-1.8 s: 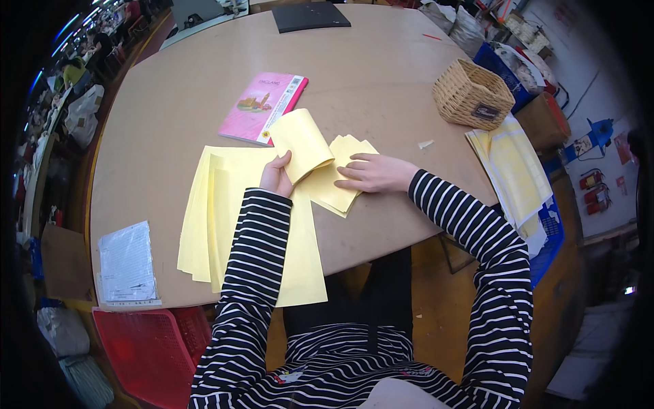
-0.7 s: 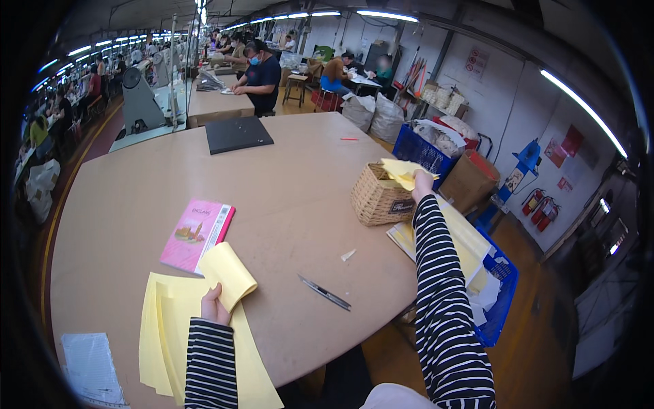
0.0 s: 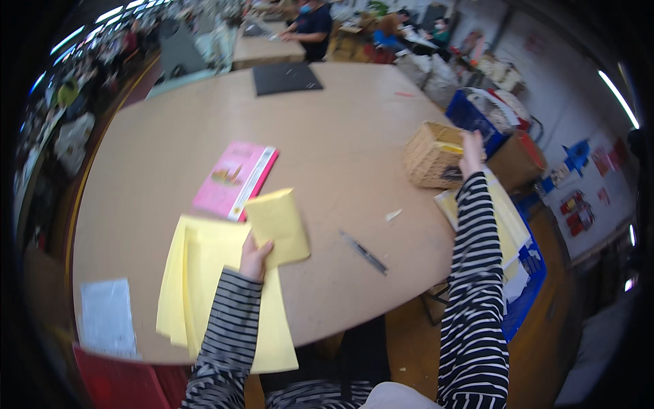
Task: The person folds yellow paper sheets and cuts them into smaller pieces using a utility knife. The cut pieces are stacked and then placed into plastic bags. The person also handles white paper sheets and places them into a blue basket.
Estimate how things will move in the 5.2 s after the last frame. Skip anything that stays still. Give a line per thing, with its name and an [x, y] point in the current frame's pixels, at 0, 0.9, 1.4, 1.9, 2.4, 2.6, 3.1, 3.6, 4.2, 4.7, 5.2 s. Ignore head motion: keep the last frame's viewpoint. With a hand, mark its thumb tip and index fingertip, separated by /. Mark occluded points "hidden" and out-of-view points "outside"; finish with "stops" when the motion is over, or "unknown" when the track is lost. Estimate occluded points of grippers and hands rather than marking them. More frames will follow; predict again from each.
small folded yellow paper bundle: [278, 227] [311, 257] [311, 259] [313, 260] [312, 258] [314, 258] [307, 252] [316, 247] [317, 248] [319, 252] [321, 253]
utility knife: [365, 253] [358, 249] [374, 257] [330, 274] [342, 227] [338, 268] [355, 297] [358, 300] stops
left hand: [273, 242]/[265, 220] [301, 258]/[290, 246] [301, 258]/[290, 244] [301, 258]/[292, 247] [300, 256]/[291, 246] [301, 256]/[292, 246] [295, 247]/[293, 240] [301, 246]/[299, 238] [304, 247]/[302, 241] [306, 250]/[299, 241] [330, 264]/[334, 248]
right hand: [460, 131]/[470, 128] [369, 261]/[374, 247] [376, 252]/[366, 259] [341, 279]/[333, 270] [345, 236]/[338, 226] [347, 278]/[340, 267] [361, 305]/[357, 291] [364, 308]/[371, 306] [367, 308]/[375, 306] [369, 308]/[371, 302] [364, 310]/[365, 297]

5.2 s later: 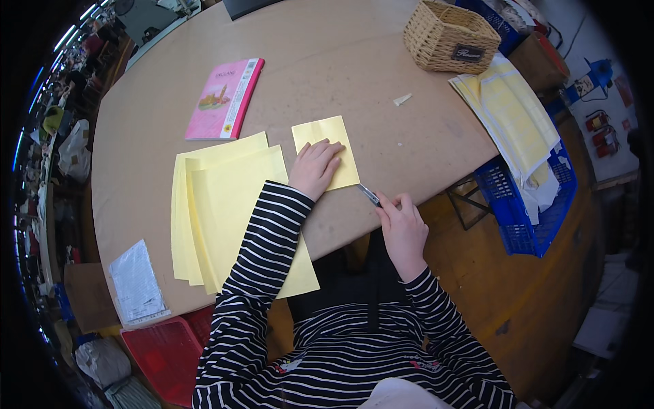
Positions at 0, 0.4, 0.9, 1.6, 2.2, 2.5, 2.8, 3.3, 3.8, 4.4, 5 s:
small folded yellow paper bundle: [326, 152] [324, 154] [324, 154] [324, 153] [328, 155] [321, 154] [308, 159] [311, 157] [317, 152] [338, 143] [328, 154]
utility knife: [374, 198] [369, 190] [364, 163] [368, 125] stops
left hand: [338, 163]/[341, 144] [346, 170]/[341, 140] [346, 170]/[341, 141] [331, 158]/[329, 137] [318, 149]/[310, 137] [331, 161]/[308, 127] [289, 143]/[279, 129] [297, 147]/[277, 129] [326, 159]/[299, 123] [305, 154]/[318, 137] [335, 167]/[303, 128]
right hand: [381, 211]/[381, 196] [382, 209]/[377, 194] [382, 184]/[371, 166] [353, 164]/[362, 140] [332, 173]/[330, 166] [320, 174]/[317, 166] [340, 169]/[348, 149] [333, 164]/[333, 156] [322, 172]/[320, 161] [368, 153]/[372, 141] [342, 169]/[345, 160]

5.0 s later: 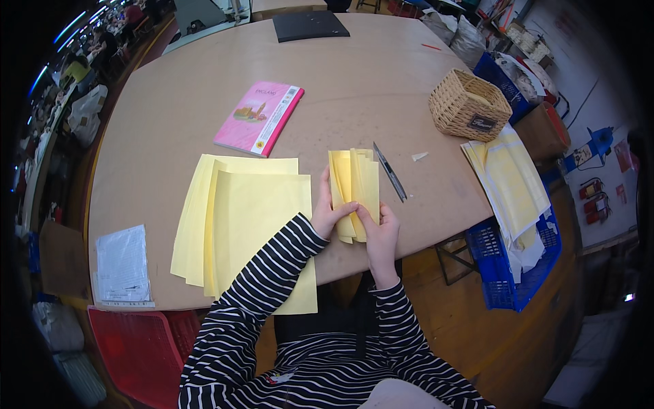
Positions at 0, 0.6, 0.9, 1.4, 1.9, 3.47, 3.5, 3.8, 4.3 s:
small folded yellow paper bundle: [355, 192] [365, 198] [367, 199] [372, 202] [366, 203] [479, 99] stops
left hand: [357, 204]/[332, 163] [363, 217]/[343, 168] [365, 223]/[350, 169] [347, 211]/[358, 185] [338, 205]/[356, 194] [353, 206]/[357, 201] [354, 205]/[357, 201] [276, 171]/[274, 159] [216, 223]/[202, 208]
right hand: [362, 208]/[365, 201] [368, 207]/[361, 196] [365, 210]/[361, 202] [380, 214]/[378, 205] [380, 210]/[380, 198] [471, 106]/[474, 98] [463, 112]/[467, 102] [367, 231]/[355, 221] [298, 251]/[293, 228]

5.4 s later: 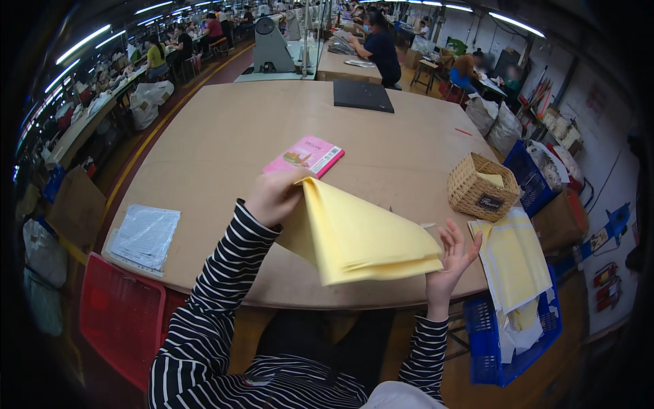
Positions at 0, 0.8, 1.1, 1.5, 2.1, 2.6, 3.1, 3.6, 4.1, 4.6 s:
stack of large yellow paper sheets: [358, 235] [351, 258] [363, 257] [383, 228] [371, 228] [371, 255] [382, 259] [338, 253] [340, 241] [354, 241]
utility knife: [397, 232] [397, 232] [397, 232] [397, 232] [397, 232] [397, 232] [397, 232] [396, 224] [427, 235] [408, 249]
left hand: [307, 191]/[312, 182] [290, 219]/[294, 210] [300, 230]/[302, 215] [316, 232]/[308, 212] [343, 243]/[347, 233] [333, 248]/[338, 235] [346, 264]/[350, 247] [317, 246]/[315, 239] [323, 237]/[324, 229] [339, 234]/[340, 229]
right hand: [422, 253]/[474, 228] [418, 273]/[417, 271] [424, 282]/[432, 276] [428, 281]/[434, 270] [345, 270]/[351, 253] [372, 282]/[382, 260] [378, 279]/[386, 271] [395, 230]/[408, 223] [422, 241]/[415, 248] [402, 250]/[405, 242]

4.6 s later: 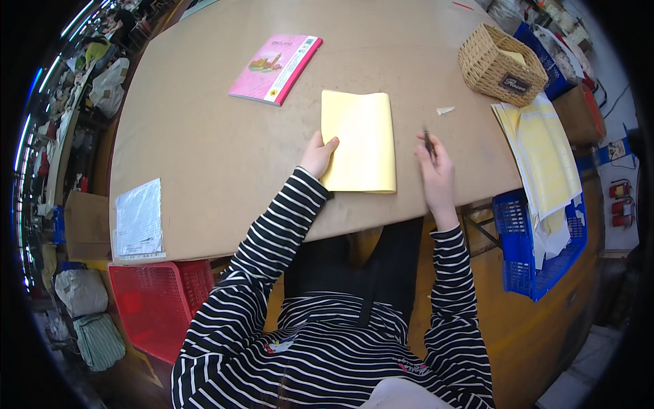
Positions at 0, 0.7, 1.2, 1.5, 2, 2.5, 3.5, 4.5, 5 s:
stack of large yellow paper sheets: [359, 142] [386, 135] [368, 141] [370, 143] [368, 140] [370, 140] [355, 132] [359, 142] [357, 143]
utility knife: [429, 146] [432, 173] [396, 183] [409, 159] [421, 104] [408, 203] [417, 212] [402, 213] [405, 204]
left hand: [338, 137]/[338, 130] [348, 153]/[352, 140] [340, 148]/[335, 139] [341, 151]/[337, 141] [342, 144]/[337, 143] [339, 143]/[336, 144] [327, 139]/[329, 133] [392, 133]/[385, 109] [392, 137]/[388, 115]
right hand: [421, 146]/[423, 135] [408, 173]/[409, 171] [395, 189]/[394, 181] [403, 167]/[400, 159] [414, 106]/[414, 100] [401, 206]/[397, 196] [417, 218]/[415, 212] [403, 226]/[405, 209] [411, 224]/[408, 205]

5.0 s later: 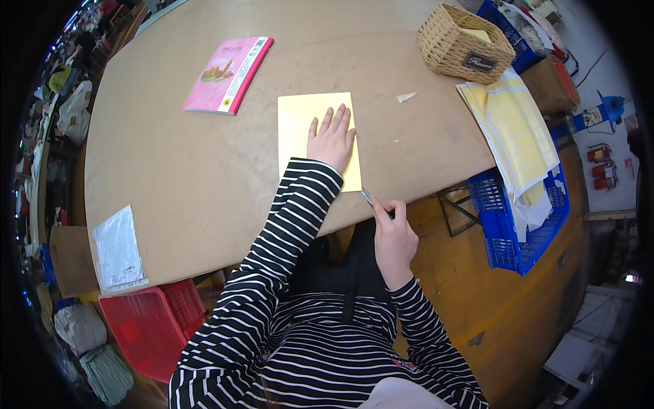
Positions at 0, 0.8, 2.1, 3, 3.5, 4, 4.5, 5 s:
stack of large yellow paper sheets: [318, 142] [319, 143] [318, 145] [325, 191] [330, 200] [330, 205] [333, 207] [375, 190]
utility knife: [371, 201] [365, 140] [383, 106] stops
left hand: [353, 131]/[347, 109] [349, 131]/[342, 110] [324, 128]/[322, 129] [337, 201]/[330, 199] [325, 201]/[328, 197] [344, 215]/[335, 209] [332, 209]/[332, 212] [212, 193]/[193, 171]
right hand: [382, 219]/[377, 200] [376, 156]/[370, 140] [361, 158]/[363, 150] [357, 216]/[357, 203] [351, 217]/[352, 217] [346, 224]/[357, 233] [346, 221]/[348, 208] [401, 205]/[413, 183]

